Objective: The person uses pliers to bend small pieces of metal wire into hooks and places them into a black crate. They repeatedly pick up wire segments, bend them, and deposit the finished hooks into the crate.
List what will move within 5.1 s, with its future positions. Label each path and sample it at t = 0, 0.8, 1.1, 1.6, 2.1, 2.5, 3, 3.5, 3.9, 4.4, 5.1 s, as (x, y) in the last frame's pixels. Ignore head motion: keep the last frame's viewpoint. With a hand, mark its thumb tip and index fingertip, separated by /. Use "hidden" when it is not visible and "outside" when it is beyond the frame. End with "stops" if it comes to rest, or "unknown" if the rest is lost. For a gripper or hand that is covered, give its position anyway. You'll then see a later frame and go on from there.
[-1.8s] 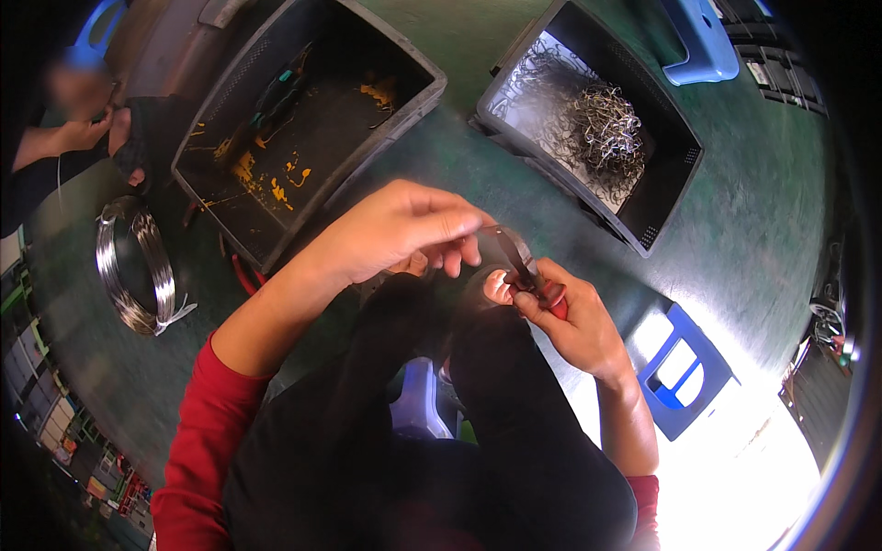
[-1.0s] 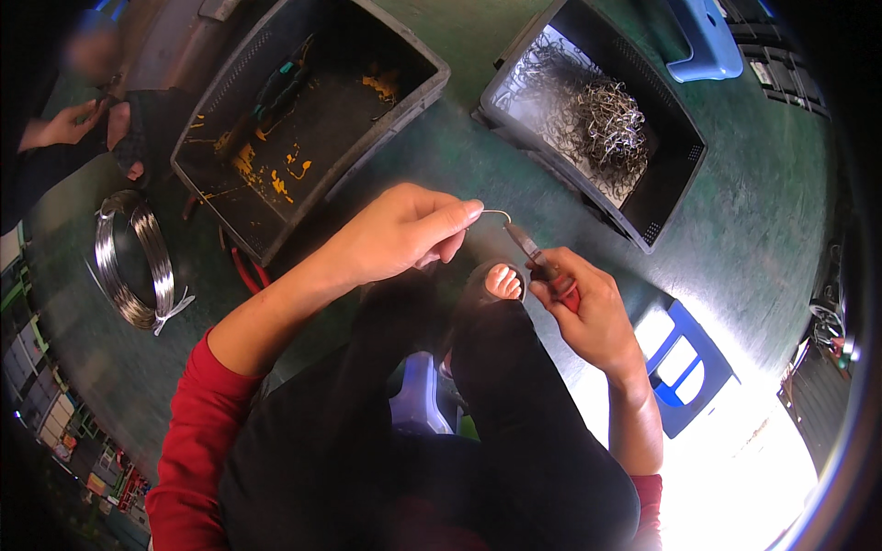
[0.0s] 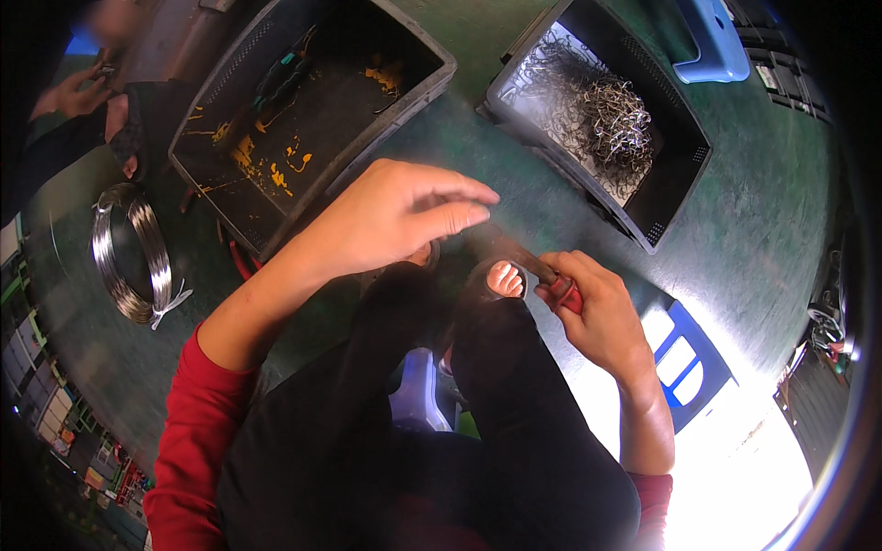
red-handled pliers: (549, 277) (545, 282) (542, 277) (539, 274) (541, 261) (545, 266) (546, 266) (539, 268) (529, 273) (533, 250) (572, 210)
small metal wire hook: (491, 225) (497, 229) (493, 228) (493, 223) (493, 196) (482, 186) (491, 163) (580, 66) hidden hidden hidden
left hand: (469, 211)/(475, 212) (484, 232)/(503, 239) (480, 234)/(491, 239) (483, 234)/(487, 242) (483, 202)/(497, 205) (477, 182)/(490, 182) (484, 165)/(494, 159) (567, 120)/(568, 89) (364, 88)/(361, 80) (365, 83)/(358, 79) (437, 179)/(427, 164)
right hand: (546, 290)/(545, 267) (526, 306)/(518, 288) (523, 296)/(527, 274) (519, 288)/(523, 265) (532, 281)/(532, 256) (528, 282)/(517, 263) (527, 276)/(521, 261) (521, 279)/(518, 266) (509, 285)/(509, 273) (513, 260)/(508, 246) (525, 231)/(540, 198)

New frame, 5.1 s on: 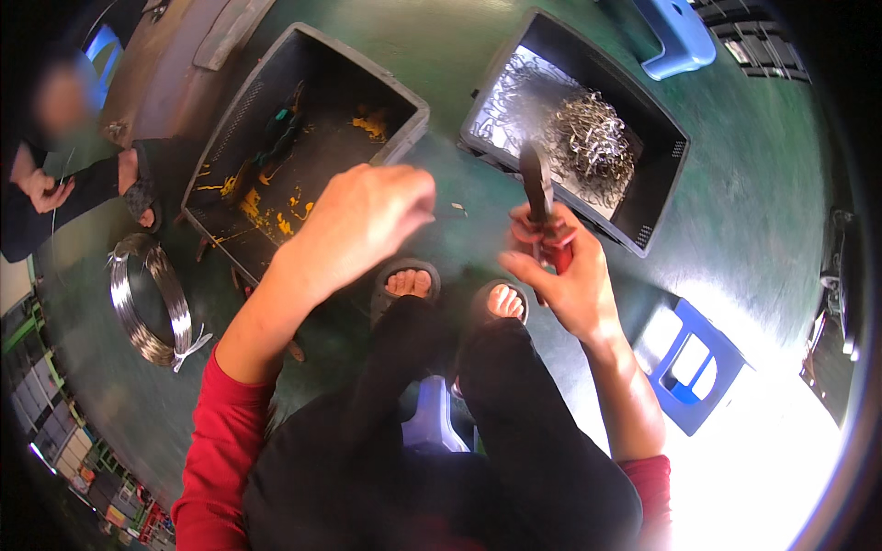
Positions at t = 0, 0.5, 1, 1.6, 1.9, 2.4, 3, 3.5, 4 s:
red-handled pliers: (546, 229) (570, 214) (539, 249) (510, 290) (512, 288) (512, 303) (526, 303) stops
small metal wire hook: (449, 212) (496, 206) (470, 192) (460, 219) (462, 221) (470, 234) (481, 251) (484, 257) (485, 258)
left hand: (422, 217)/(410, 205) (475, 215)/(456, 161) (469, 203)/(471, 204) (443, 226)/(449, 210) (442, 228)/(451, 213) (445, 239)/(465, 228) (460, 251)/(477, 247) (458, 262)/(477, 256) (460, 259)/(476, 256)
right hand: (504, 254)/(516, 222) (528, 221)/(536, 196) (512, 261)/(512, 236) (498, 318)/(494, 287) (499, 310)/(499, 282) (502, 323)/(483, 303) (506, 320)/(494, 318) (507, 322)/(500, 324) (505, 315)/(502, 302)

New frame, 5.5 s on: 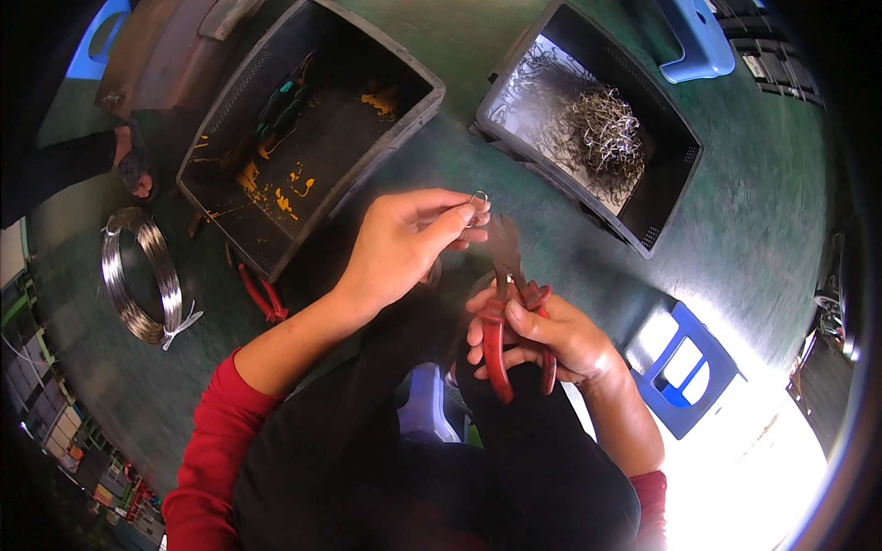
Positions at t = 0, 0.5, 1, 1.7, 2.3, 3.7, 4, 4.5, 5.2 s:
red-handled pliers: (511, 292) (519, 296) (511, 316) (530, 291) (528, 285) (510, 314) (541, 284) (529, 306) (534, 302)
small metal wire hook: (475, 205) (492, 215) (477, 193) (491, 214) (486, 223) (486, 196) (480, 194) (473, 228) (476, 234)
left hand: (466, 208)/(482, 203) (475, 218)/(492, 210) (471, 201)/(484, 188) (472, 210)/(477, 201) (473, 218)/(448, 275) (479, 209)/(492, 208) (472, 206)/(480, 201) (457, 223)/(479, 210) (464, 220)/(484, 201)
right hand: (511, 301)/(469, 308) (530, 299)/(473, 320) (511, 339)/(477, 316) (510, 307)/(507, 287) (526, 306)/(531, 267) (506, 329)/(476, 313) (525, 302)/(526, 274) (514, 332)/(502, 293) (521, 321)/(525, 291)

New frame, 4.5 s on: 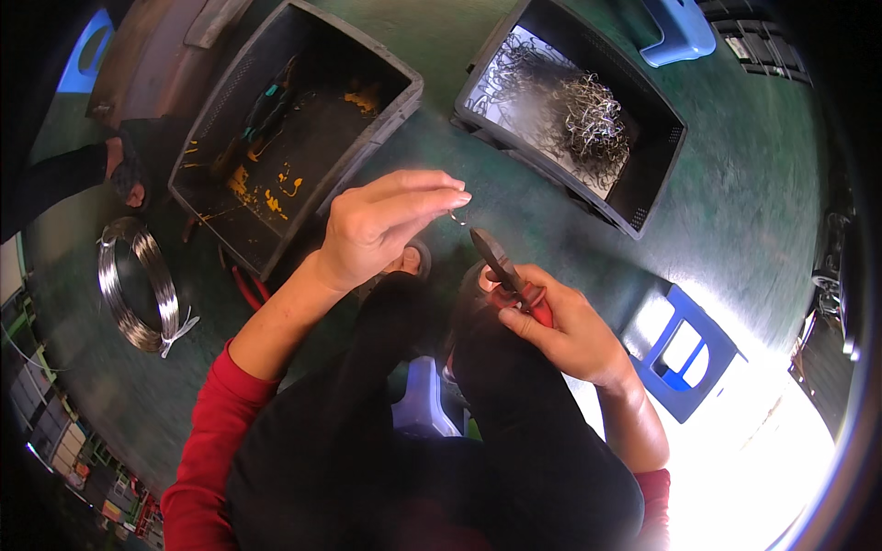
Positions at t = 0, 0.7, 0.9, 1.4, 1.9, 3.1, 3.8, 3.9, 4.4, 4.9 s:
red-handled pliers: (517, 289) (521, 284) (515, 285) (513, 292) (513, 301) (525, 278) (525, 267) (523, 270) (526, 266) (519, 269)
small metal wire hook: (455, 212) (460, 220) (467, 222) (476, 214) (478, 218) (481, 190) (491, 203) stops
left hand: (439, 209)/(459, 194) (445, 205)/(464, 186) (463, 219)/(489, 205) (464, 234)/(511, 209) (464, 239)/(516, 206) (452, 201)/(452, 193) (473, 216)/(461, 217) (470, 211)/(458, 215) (469, 210)/(460, 223) (477, 214)/(462, 239)
right hand: (502, 315)/(489, 278) (509, 304)/(511, 274) (507, 302)/(511, 272) (496, 314)/(496, 293) (499, 320)/(484, 301) (510, 298)/(504, 272) (509, 287)/(511, 258) (507, 291)/(509, 260) (507, 280)/(511, 257) (500, 287)/(505, 260)

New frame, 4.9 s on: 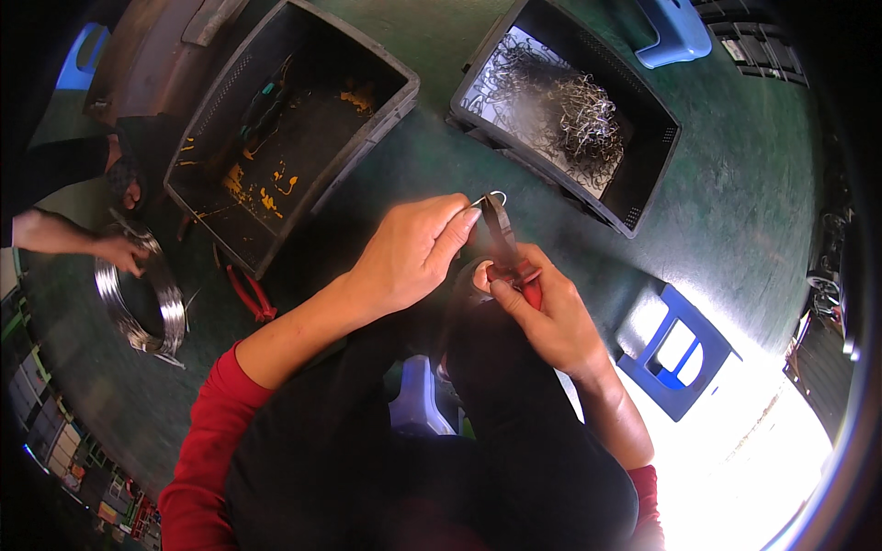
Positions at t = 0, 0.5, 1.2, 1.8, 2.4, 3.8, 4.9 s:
red-handled pliers: (514, 267) (518, 266) (519, 264) (517, 278) (525, 275) (533, 261) (527, 272)
small metal wire hook: (487, 197) (484, 202) (482, 203) (477, 201) (479, 221) (459, 188) hidden
left hand: (472, 212)/(457, 237) (466, 220)/(452, 251) (461, 220)/(450, 254) (446, 207)/(468, 196) (457, 227)/(482, 220) (453, 205)/(469, 185) (305, 98)/(299, 88)
right hand: (495, 285)/(500, 258) (512, 281)/(511, 245) (517, 277)/(516, 235) (503, 298)/(501, 267) (508, 290)/(511, 266) (514, 272)/(512, 256) (510, 283)/(509, 267)

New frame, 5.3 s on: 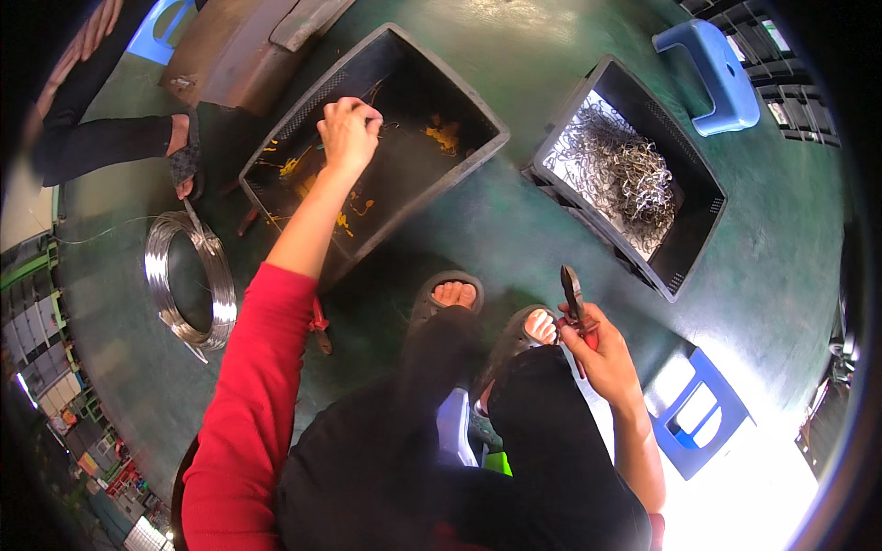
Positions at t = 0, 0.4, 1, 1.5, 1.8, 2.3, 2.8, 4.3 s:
red-handled pliers: (577, 318) (578, 323) (537, 322) (551, 326) (567, 315) (569, 328) (571, 335) (574, 341)
small metal wire hook: hidden (389, 126) (504, 218) (527, 244) (521, 240) (533, 253) (536, 269) (544, 290)
left hand: (379, 122)/(376, 117) (389, 129)/(384, 124) (498, 216)/(505, 208) (505, 237)/(510, 233) (497, 221)/(513, 203) (518, 252)/(499, 288) (523, 265)/(500, 301) (521, 288)/(538, 284)
right hand: (564, 328)/(564, 314) (564, 331)/(566, 317) (520, 340)/(514, 308) (533, 343)/(521, 316) (551, 328)/(555, 309) (552, 347)/(544, 321) (553, 352)/(545, 331) (556, 354)/(551, 338)

